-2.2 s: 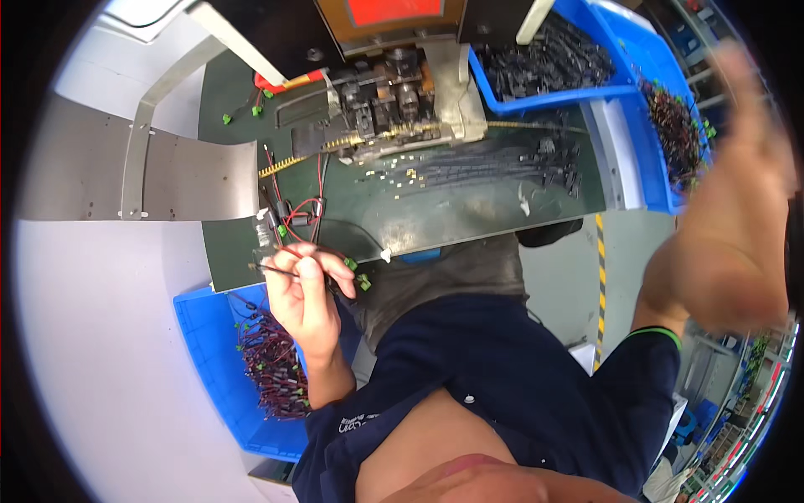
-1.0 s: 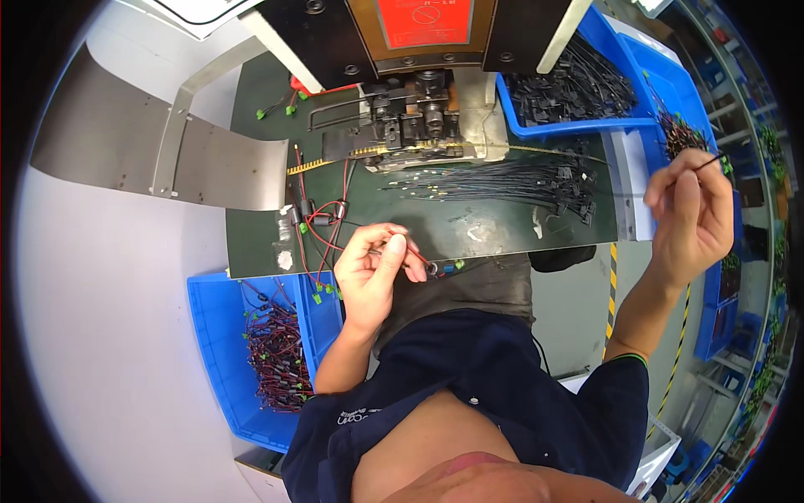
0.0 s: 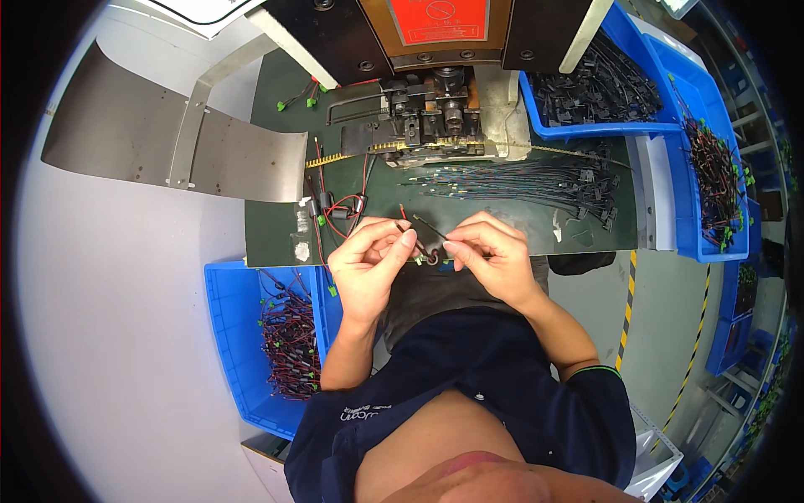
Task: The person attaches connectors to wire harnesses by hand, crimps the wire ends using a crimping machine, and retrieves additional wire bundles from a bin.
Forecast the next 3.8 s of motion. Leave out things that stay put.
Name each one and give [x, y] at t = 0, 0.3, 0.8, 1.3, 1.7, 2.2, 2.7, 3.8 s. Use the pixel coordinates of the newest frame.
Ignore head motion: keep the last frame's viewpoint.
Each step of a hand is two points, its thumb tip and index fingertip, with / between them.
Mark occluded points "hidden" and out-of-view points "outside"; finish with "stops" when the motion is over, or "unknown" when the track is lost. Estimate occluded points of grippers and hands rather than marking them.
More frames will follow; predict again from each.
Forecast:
red-black wire harness with green connectors: [427, 255] [424, 252] [424, 254] [427, 256] [427, 255] [426, 255] [448, 250] [466, 210]
black lead wire: [436, 233] [430, 245] [441, 246] hidden hidden hidden [449, 259] [462, 245]
left hand: [406, 237]/[405, 225] [407, 237]/[405, 225] [416, 237]/[413, 231] [418, 240]/[414, 234] [411, 234]/[412, 228] [419, 233]/[424, 218] [421, 236]/[420, 224] [307, 210]/[302, 205]
right hand: [450, 245]/[449, 240] [445, 251]/[442, 245] [436, 247]/[435, 237] [428, 235]/[433, 233] [426, 239]/[423, 246] [434, 236]/[430, 243] [441, 222]/[432, 227] [463, 155]/[451, 163]

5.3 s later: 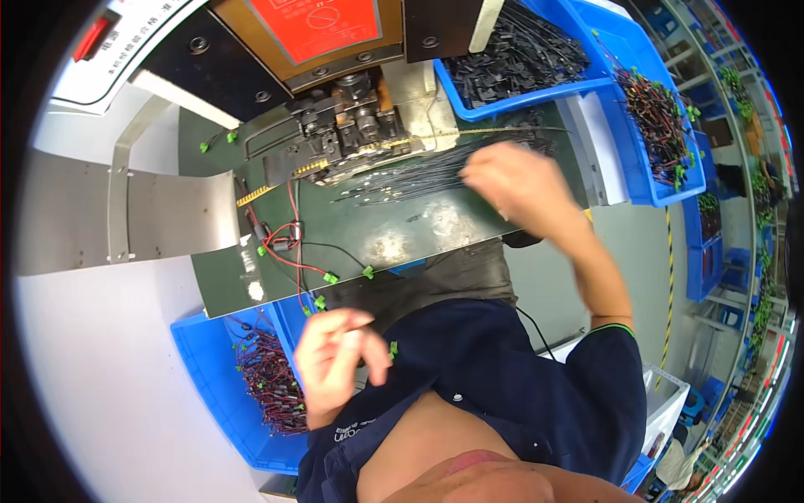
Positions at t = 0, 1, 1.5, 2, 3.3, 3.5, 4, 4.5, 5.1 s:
red-black wire harness with green connectors: [371, 346] [385, 257] [371, 259] [378, 259] [374, 259] [374, 261] [378, 258] [390, 260] [400, 240]
black lead wire: hidden [459, 190] [384, 224] [369, 241] hidden hidden hidden hidden [418, 243]
left hand: [353, 331]/[360, 318] [356, 232]/[354, 217] [347, 239]/[342, 236] [345, 244]/[341, 231] [353, 243]/[349, 238] [356, 245]/[353, 238] [353, 239]/[350, 228] [360, 239]/[360, 223] [358, 262]/[347, 246]
right hand: [478, 184]/[478, 176] [468, 201]/[464, 196] [398, 236]/[396, 230] [378, 245]/[374, 240] [368, 238]/[366, 240] [369, 237]/[362, 241] [366, 243]/[366, 246] [374, 239]/[373, 247] [391, 195]/[382, 201]

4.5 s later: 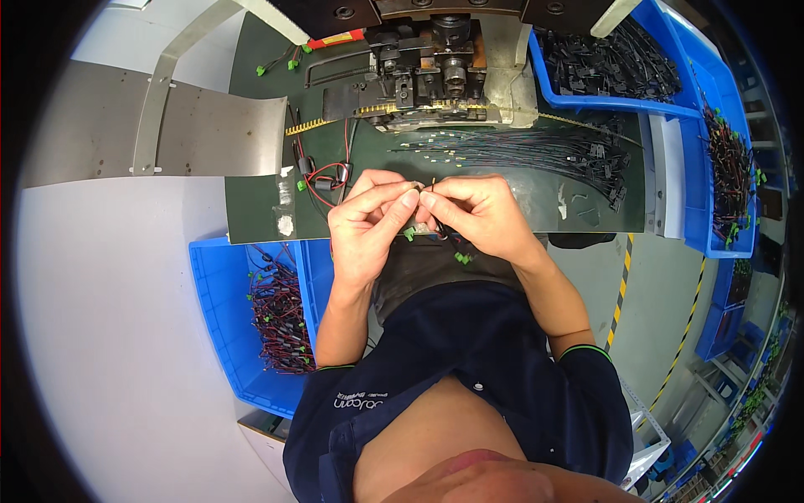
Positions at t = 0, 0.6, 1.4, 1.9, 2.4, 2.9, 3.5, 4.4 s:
red-black wire harness with green connectors: [442, 231] [461, 213] [464, 194] [464, 193] [705, 295] hidden hidden hidden
red-black wire harness with green connectors: [304, 165] [304, 165] [301, 182] [288, 205] [265, 275] [325, 255] [427, 224] [436, 223]
black lead wire: hidden [469, 219] [471, 221] [470, 223] [675, 298] hidden hidden hidden
left hand: [410, 201]/[414, 183] [403, 224]/[396, 204] [300, 172]/[287, 170] [268, 184]/[259, 175] [241, 260]/[244, 243] [360, 278]/[373, 273] [426, 199]/[426, 186] [407, 188]/[404, 179]
right hand: [425, 203]/[421, 212] [453, 163]/[441, 166] [460, 118]/[448, 124] [459, 116]/[447, 123] [750, 266]/[736, 263] [666, 167]/[667, 154] [499, 172]/[493, 161] [692, 124]/[691, 113]

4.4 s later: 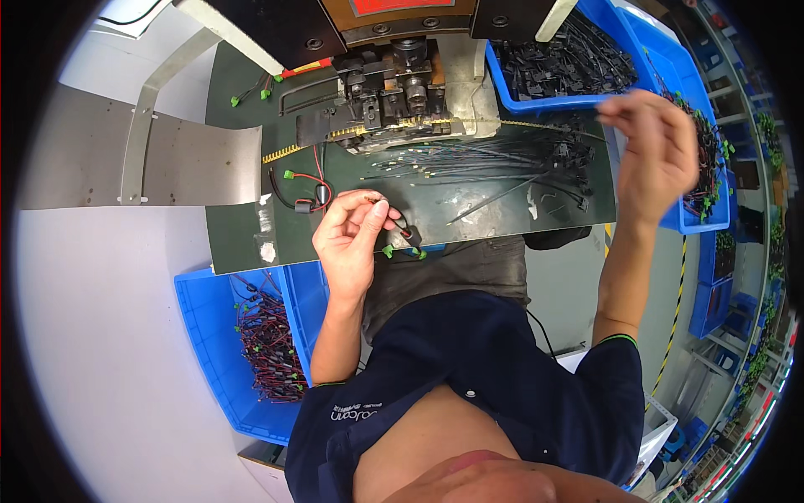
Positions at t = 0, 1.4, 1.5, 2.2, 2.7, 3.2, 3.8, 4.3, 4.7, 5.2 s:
black lead wire: hidden hidden [500, 182] [403, 216] hidden hidden hidden hidden hidden [425, 238]
left hand: [381, 206]/[377, 196] [377, 210]/[374, 199] [379, 210]/[375, 199] [385, 217]/[385, 208] [388, 219]/[386, 211] [387, 217]/[386, 209] [385, 214]/[385, 203] [386, 215]/[386, 202] [389, 213]/[392, 204] [390, 222]/[388, 211]
right hand: [644, 107]/[642, 97] [507, 206]/[509, 208] [498, 189]/[500, 191] [414, 217]/[409, 214] [406, 220]/[407, 214] [402, 211]/[401, 207] [399, 213]/[398, 215] [400, 210]/[401, 214] [403, 211]/[400, 211] [404, 204]/[396, 201]

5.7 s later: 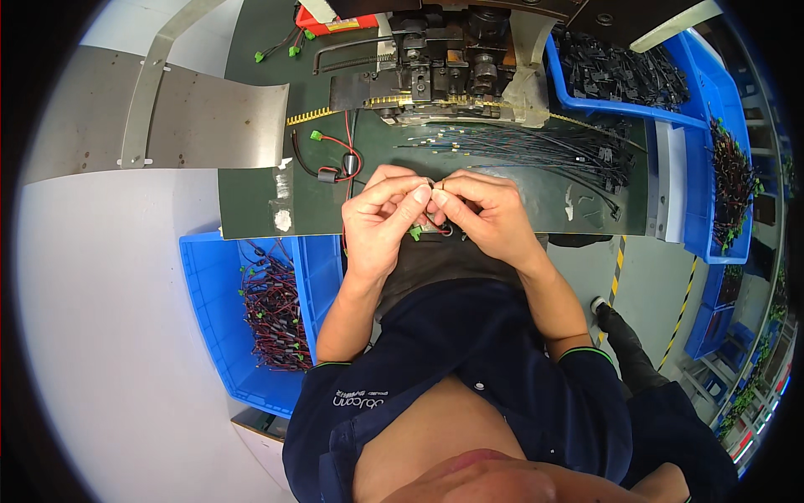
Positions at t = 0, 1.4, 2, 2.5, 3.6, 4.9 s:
red-black wire harness with green connectors: [440, 226] [465, 191] [463, 189] [519, 242] hidden hidden
red-black wire harness with green connectors: [327, 175] [326, 181] [313, 201] [327, 212] [253, 298] [437, 225]
black lead wire: hidden [480, 214] [474, 218] [530, 234] hidden hidden
left hand: [422, 193]/[426, 180] [313, 176]/[303, 183] [290, 183]/[275, 165] [277, 195]/[281, 182] [165, 330]/[175, 296] [416, 193]/[412, 188]
right hand: [438, 197]/[434, 196] [471, 117]/[458, 125] [470, 110]/[459, 118] [529, 192]/[514, 201] [525, 166]/[526, 161] [450, 211]/[449, 207]

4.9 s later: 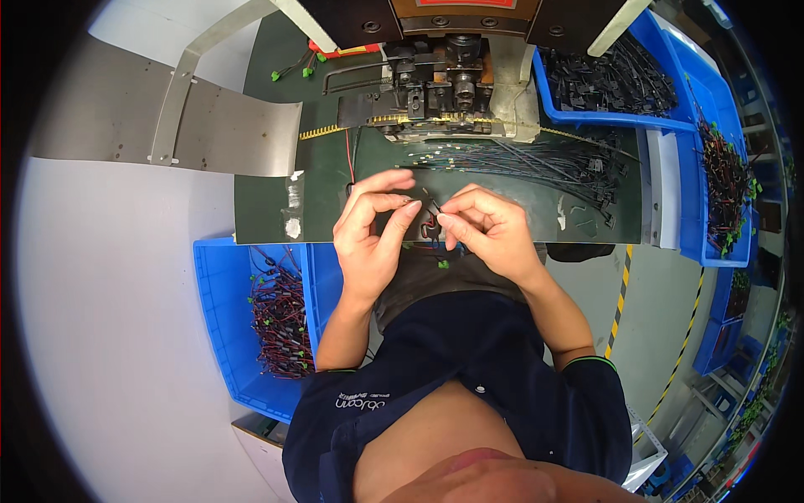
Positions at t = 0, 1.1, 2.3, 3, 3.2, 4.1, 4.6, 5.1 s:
red-black wire harness with green connectors: [430, 230] [429, 236] [440, 235] [440, 235] [443, 236] [458, 202] stops
black lead wire: [435, 204] [420, 215] hidden hidden hidden [468, 226] stops
left hand: [413, 203]/[409, 198] [402, 211]/[400, 198] [412, 206]/[411, 204] [419, 206]/[424, 197] [419, 208]/[423, 197] [362, 169]/[352, 151] [353, 158]/[344, 148] [354, 171]/[349, 163]
right hand: [444, 220]/[443, 216] [430, 223]/[429, 216] [428, 209]/[422, 204] [434, 209]/[431, 205] [435, 211]/[433, 205] [468, 139]/[461, 140] [466, 132]/[459, 137] [467, 130]/[460, 137]

